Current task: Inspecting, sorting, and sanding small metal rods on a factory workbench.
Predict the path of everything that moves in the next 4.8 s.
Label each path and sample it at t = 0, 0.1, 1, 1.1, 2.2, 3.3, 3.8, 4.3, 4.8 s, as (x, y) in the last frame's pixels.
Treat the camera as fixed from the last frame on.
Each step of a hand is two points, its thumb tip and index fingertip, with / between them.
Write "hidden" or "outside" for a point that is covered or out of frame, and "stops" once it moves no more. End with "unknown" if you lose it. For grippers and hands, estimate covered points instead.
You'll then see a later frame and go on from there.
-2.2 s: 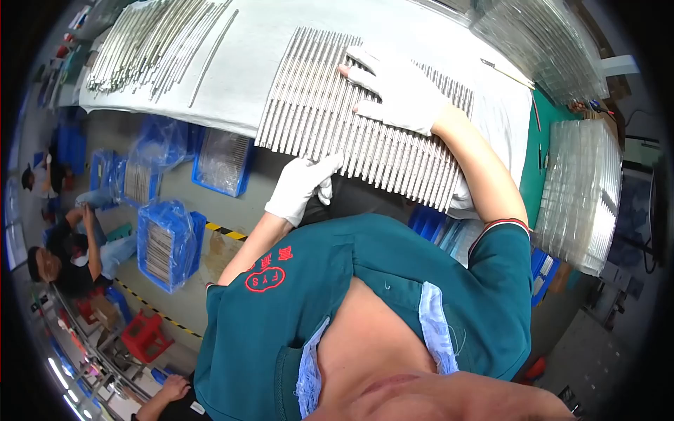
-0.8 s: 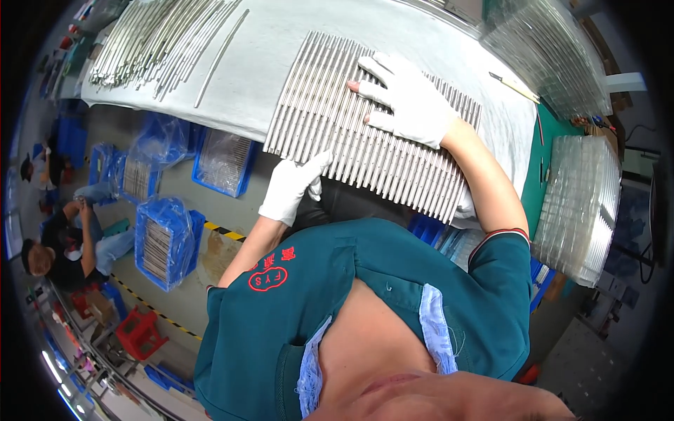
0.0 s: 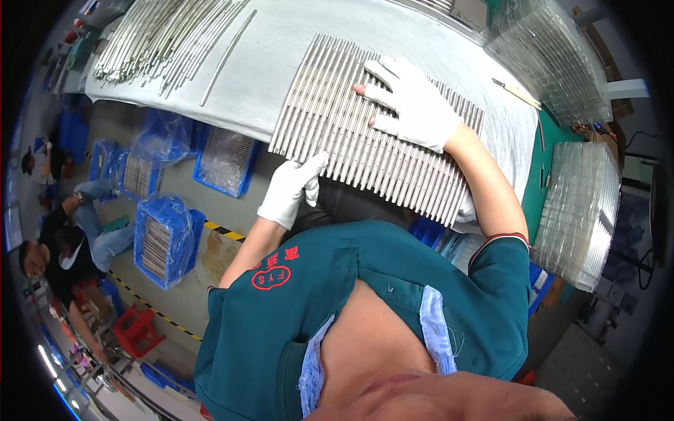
left hand: (322, 156)/(317, 174) (322, 155)/(318, 174) (307, 153)/(303, 170) (307, 153)/(304, 170) (302, 147)/(300, 162) (299, 134)/(296, 148) (296, 135)/(296, 146) (293, 130)/(296, 146) (305, 117)/(309, 139)

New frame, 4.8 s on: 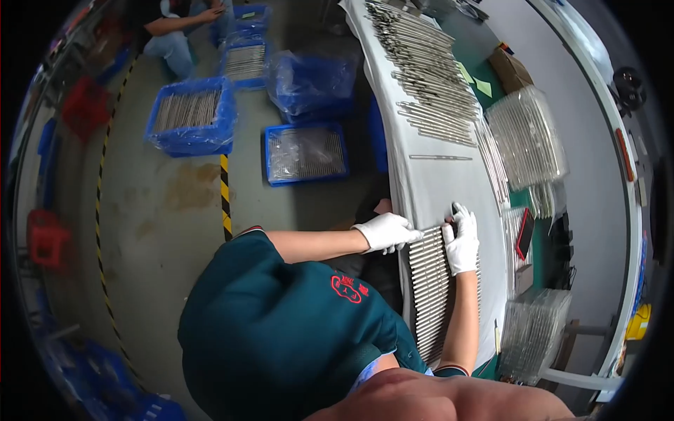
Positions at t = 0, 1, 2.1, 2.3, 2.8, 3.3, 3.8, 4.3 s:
left hand: (423, 235)/(405, 245) (383, 260)/(370, 261) (371, 270)/(359, 266) (368, 260)/(374, 255) (372, 253)/(379, 237) (374, 252)/(384, 232) (345, 217)/(345, 198) (211, 158)/(193, 149)
right hand: (445, 225)/(451, 219) (509, 301)/(509, 298) (510, 321)/(513, 316) (510, 321)/(513, 320) (509, 323)/(513, 322) (506, 326)/(510, 326) (508, 322)/(513, 320) (508, 319)/(513, 316)

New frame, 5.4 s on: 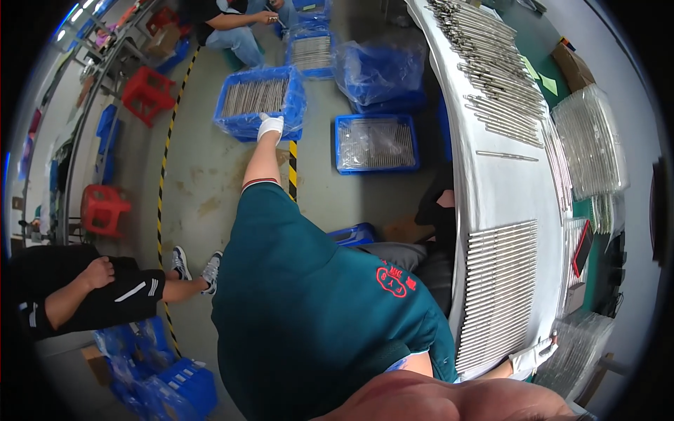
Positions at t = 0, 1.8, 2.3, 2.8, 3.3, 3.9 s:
left hand: (283, 117)/(260, 114) (379, 244)/(371, 237) stops

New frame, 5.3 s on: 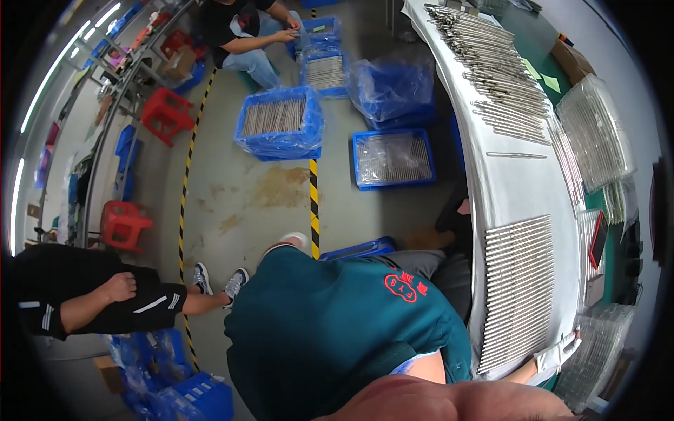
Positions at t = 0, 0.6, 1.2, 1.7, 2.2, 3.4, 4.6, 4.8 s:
left hand: (312, 250)/(314, 240) (315, 168)/(315, 169) (393, 260)/(395, 258) (397, 255)/(391, 254) (387, 253)/(385, 250) (515, 207)/(520, 203) (512, 205)/(520, 203) (517, 213)/(524, 210)
right hand: (574, 333)/(579, 330) (574, 333)/(579, 331) (573, 337)/(578, 336) (573, 338)/(577, 337) (567, 337)/(572, 333) (562, 335)/(565, 335) (504, 299)/(528, 277) (504, 261)/(527, 238)

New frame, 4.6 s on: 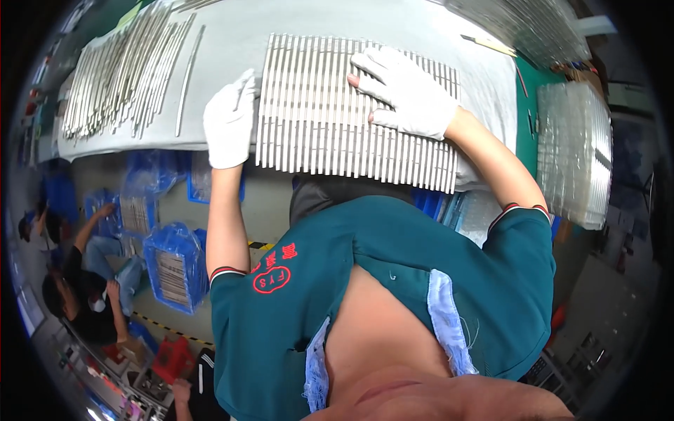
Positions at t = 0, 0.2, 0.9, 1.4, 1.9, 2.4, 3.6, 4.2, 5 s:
left hand: (249, 88)/(250, 72) (257, 86)/(257, 71) (249, 88)/(248, 64) (267, 72)/(261, 57) (266, 56)/(268, 42) (264, 59)/(264, 46) (236, 90)/(233, 72) (232, 93)/(228, 73) (230, 86)/(227, 69)
right hand: (372, 115)/(354, 73) (318, 111)/(298, 69) (289, 120)/(272, 72) (412, 129)/(401, 87) (447, 113)/(454, 66) (447, 122)/(453, 75) (390, 157)/(374, 103) (398, 163)/(380, 119) (395, 117)/(376, 79)

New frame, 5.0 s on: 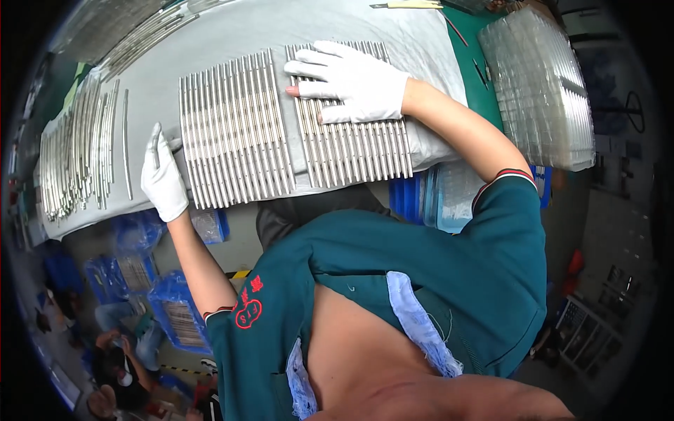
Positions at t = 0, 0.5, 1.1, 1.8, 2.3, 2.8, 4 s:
batch of shiny metal rods: (349, 114) (349, 114) (348, 113) (371, 106) stops
left hand: (163, 140)/(157, 125) (158, 142)/(153, 126) (163, 140)/(157, 126) (173, 138)/(168, 123) (150, 150)/(140, 134) (164, 144)/(152, 127) (180, 138)/(175, 117)
right hand: (320, 117)/(289, 86) (317, 118)/(283, 89) (327, 165)/(289, 123) (338, 160)/(307, 110) (225, 180)/(189, 154) unknown

